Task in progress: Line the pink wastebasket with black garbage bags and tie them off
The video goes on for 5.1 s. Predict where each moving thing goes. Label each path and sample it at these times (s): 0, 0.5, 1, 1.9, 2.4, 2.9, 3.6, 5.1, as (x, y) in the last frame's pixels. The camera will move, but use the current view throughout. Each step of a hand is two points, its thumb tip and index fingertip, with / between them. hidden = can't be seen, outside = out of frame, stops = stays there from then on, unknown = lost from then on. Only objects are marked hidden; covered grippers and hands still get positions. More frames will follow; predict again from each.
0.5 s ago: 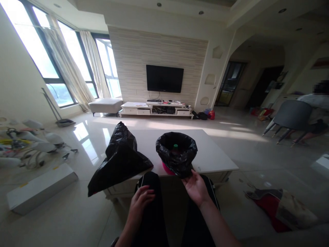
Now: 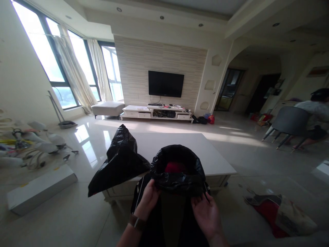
pink plastic wastebasket: (176, 173) (176, 184) (178, 173) stops
black garbage bag with red drawstring: (177, 173) (177, 170) (178, 166) (179, 185) (179, 193) (168, 214) (179, 224) (191, 232)
left hand: (157, 179)/(158, 178) (150, 170)/(151, 169) (154, 159)/(152, 159) (150, 179)/(148, 180) (136, 187)/(133, 188) (151, 241)/(142, 216) (156, 242)/(152, 229) outside
right hand: (203, 192)/(202, 189) (203, 178)/(204, 176) (209, 163)/(206, 160) (219, 202)/(218, 202) (246, 221)/(249, 225) (193, 224)/(189, 215) (223, 232)/(219, 232) unknown

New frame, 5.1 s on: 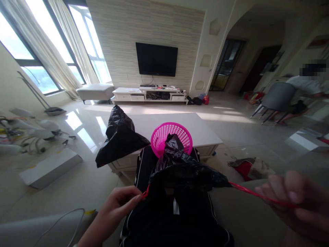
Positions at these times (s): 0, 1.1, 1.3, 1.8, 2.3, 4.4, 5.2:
black garbage bag with red drawstring: (180, 172) (185, 170) (174, 169) (181, 161) (169, 157) (210, 108) (199, 132)
left hand: (142, 197)/(141, 207) (153, 181)/(159, 187) (115, 226)/(114, 195) (151, 180)/(140, 139) (116, 202)/(107, 137) (162, 147)/(154, 138) (164, 146)/(157, 139)

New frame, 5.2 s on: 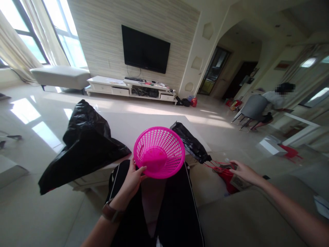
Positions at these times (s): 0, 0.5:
right hand: (229, 169)/(227, 164) (194, 172)/(189, 166)

